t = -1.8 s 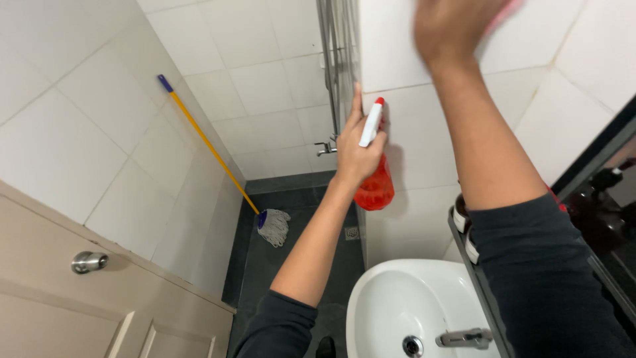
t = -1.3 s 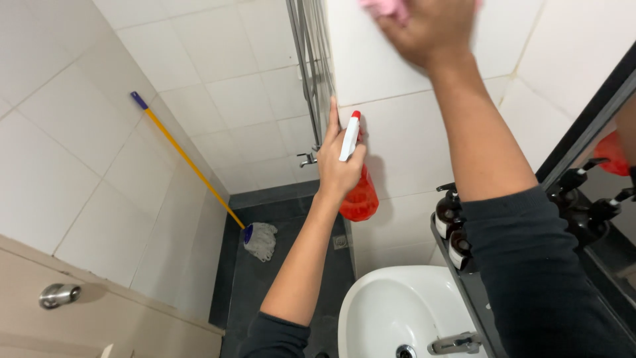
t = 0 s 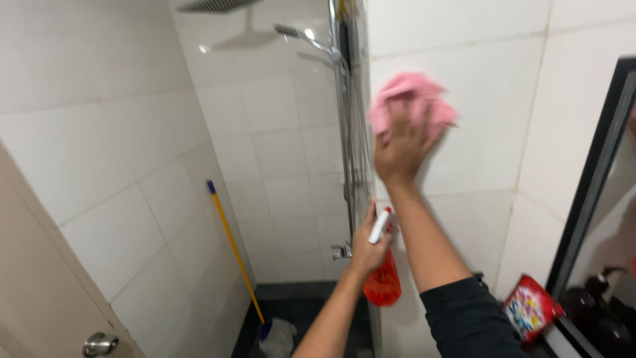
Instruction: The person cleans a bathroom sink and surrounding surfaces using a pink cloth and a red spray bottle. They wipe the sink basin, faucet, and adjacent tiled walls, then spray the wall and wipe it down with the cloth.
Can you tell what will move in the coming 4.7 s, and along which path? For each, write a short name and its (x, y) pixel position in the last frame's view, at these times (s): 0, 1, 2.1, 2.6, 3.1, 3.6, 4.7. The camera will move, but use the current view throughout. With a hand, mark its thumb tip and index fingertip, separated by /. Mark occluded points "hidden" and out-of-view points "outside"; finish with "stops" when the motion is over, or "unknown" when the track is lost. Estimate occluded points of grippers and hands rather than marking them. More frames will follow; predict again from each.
pink cloth: (412, 101) (462, 259) (429, 231) (420, 274) (454, 286) (429, 278) outside
red spray bottle: (382, 273) (382, 341) outside outside outside outside outside
left hand: (386, 235)/(383, 219) (384, 307)/(389, 292) (381, 346)/(386, 327) (372, 349)/(377, 332) (378, 356)/(383, 338) (371, 356)/(374, 337) outside/(364, 355)
right hand: (389, 121)/(405, 96) (435, 261)/(462, 254) (435, 241)/(464, 230) (400, 287)/(413, 270) (419, 294)/(444, 283) (410, 290)/(437, 277) outside

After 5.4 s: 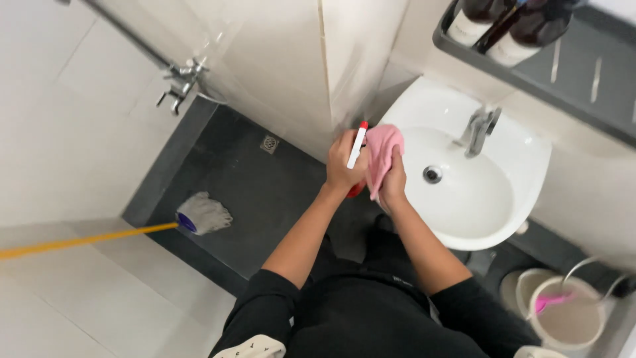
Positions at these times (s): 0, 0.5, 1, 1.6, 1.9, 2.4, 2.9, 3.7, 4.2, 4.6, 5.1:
pink cloth: (382, 152) (407, 82) (400, 62) (397, 25) (396, 87) (395, 90) (401, 72) (398, 43) (393, 52) (395, 39) (405, 48)
red spray bottle: (358, 179) (355, 161) (363, 158) (357, 158) (361, 156) (364, 164) (364, 161) (359, 161) (356, 165) (360, 162) (364, 176)
left hand: (362, 149)/(359, 137) (353, 146)/(356, 131) (356, 147)/(359, 128) (351, 148)/(350, 130) (353, 146)/(353, 125) (357, 153)/(354, 115) (356, 149)/(343, 107) (349, 147)/(339, 107) (347, 152)/(336, 114) (349, 148)/(337, 106) (353, 165)/(352, 131)
right hand: (399, 147)/(380, 140) (404, 95)/(395, 89) (393, 72)/(401, 59) (381, 47)/(404, 26) (394, 88)/(396, 79) (391, 97)/(396, 88) (384, 86)/(400, 70) (369, 58)/(387, 39) (364, 73)/(386, 50) (383, 50)/(401, 24) (387, 68)/(401, 41)

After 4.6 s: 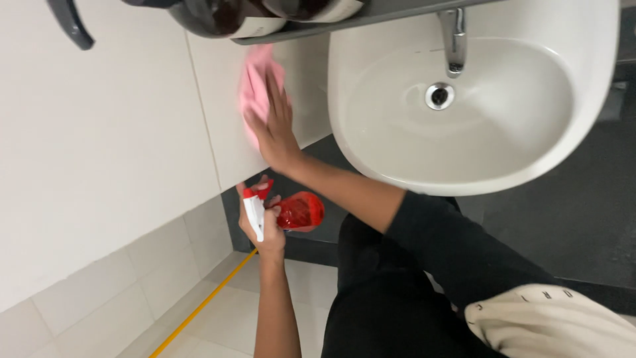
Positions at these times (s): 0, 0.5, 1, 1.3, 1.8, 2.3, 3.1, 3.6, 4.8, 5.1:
pink cloth: (258, 89) (262, 98) (259, 117) (246, 114) (197, 136) (256, 116) (228, 84) (290, 92) (263, 119) (137, 121)
red spray bottle: (292, 213) (301, 225) (296, 228) (289, 228) (273, 221) (277, 228) (275, 238) (280, 244) (261, 243) (253, 251)
left hand: (272, 208)/(243, 175) (281, 222)/(268, 191) (279, 225)/(263, 190) (273, 226)/(270, 201) (253, 219)/(236, 190) (257, 222)/(222, 192) (256, 236)/(221, 202) (261, 242)/(224, 205) (247, 242)/(243, 215) (242, 241)/(240, 220)
right hand: (247, 110)/(261, 69) (250, 131)/(260, 91) (251, 140)/(256, 97) (239, 138)/(244, 91) (193, 161)/(190, 112) (242, 138)/(259, 106) (229, 88)/(231, 58) (280, 93)/(292, 76) (248, 138)/(259, 112) (141, 168)/(136, 118)

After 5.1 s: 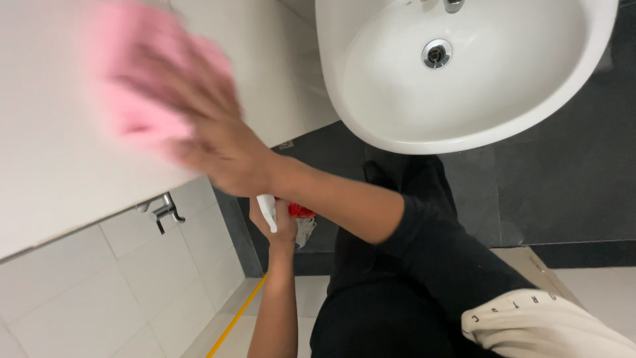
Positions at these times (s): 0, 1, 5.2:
pink cloth: (159, 80) (359, 235) hidden
red spray bottle: (296, 210) (281, 283) outside
left hand: (282, 202)/(275, 182) (264, 261)/(264, 243) unknown
right hand: (176, 134)/(157, 76) (379, 223)/(348, 204) unknown

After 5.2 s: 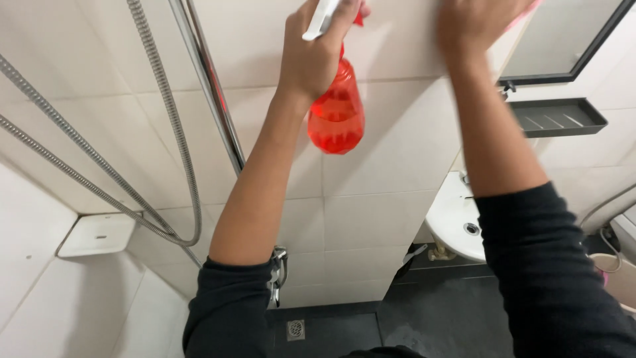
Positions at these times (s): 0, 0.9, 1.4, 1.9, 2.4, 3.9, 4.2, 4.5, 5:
pink cloth: hidden outside outside (375, 9) outside hidden (321, 7) (469, 22) (499, 106)
red spray bottle: (337, 99) (321, 116) (323, 72) (318, 89) (318, 106) (311, 99) (326, 127) (325, 142) (362, 194)
left hand: outside/(362, 13) (320, 15)/(330, 30) outside outside/(326, 0) outside/(328, 13) outside/(313, 16) (314, 29)/(324, 39) (321, 56)/(332, 70) (385, 128)/(379, 143)

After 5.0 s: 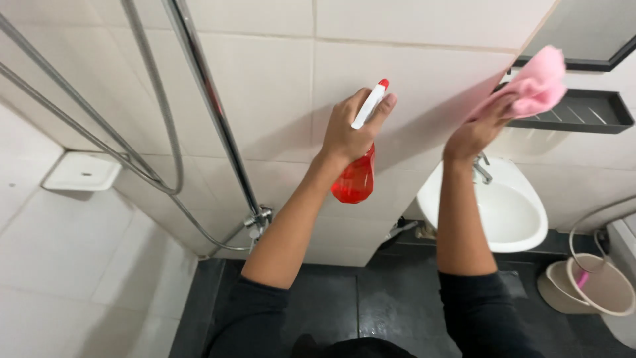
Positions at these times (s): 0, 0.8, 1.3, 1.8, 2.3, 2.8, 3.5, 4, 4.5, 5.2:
pink cloth: (535, 87) (452, 93) (404, 91) (441, 104) (383, 147) (340, 147) (378, 138) (342, 159) (314, 138) (371, 99)
red spray bottle: (355, 169) (272, 198) (274, 209) (259, 211) (260, 202) (260, 202) (264, 197) (254, 194) (258, 201) (249, 198)
left hand: (394, 95)/(384, 112) (284, 141)/(298, 146) (291, 158)/(297, 169) (260, 162)/(269, 164) (253, 155)/(268, 158) (252, 158)/(268, 158) (250, 153)/(264, 151) (238, 151)/(257, 151) (250, 157)/(268, 156) (246, 151)/(265, 152)
right hand: (505, 106)/(526, 86) (373, 92)/(412, 72) (384, 92)/(427, 80) (413, 104)/(460, 111) (362, 142)/(388, 134) (316, 155)/(332, 136) (359, 146)/(378, 125) (320, 169)/(327, 154) (288, 150)/(291, 125) (353, 109)/(373, 87)

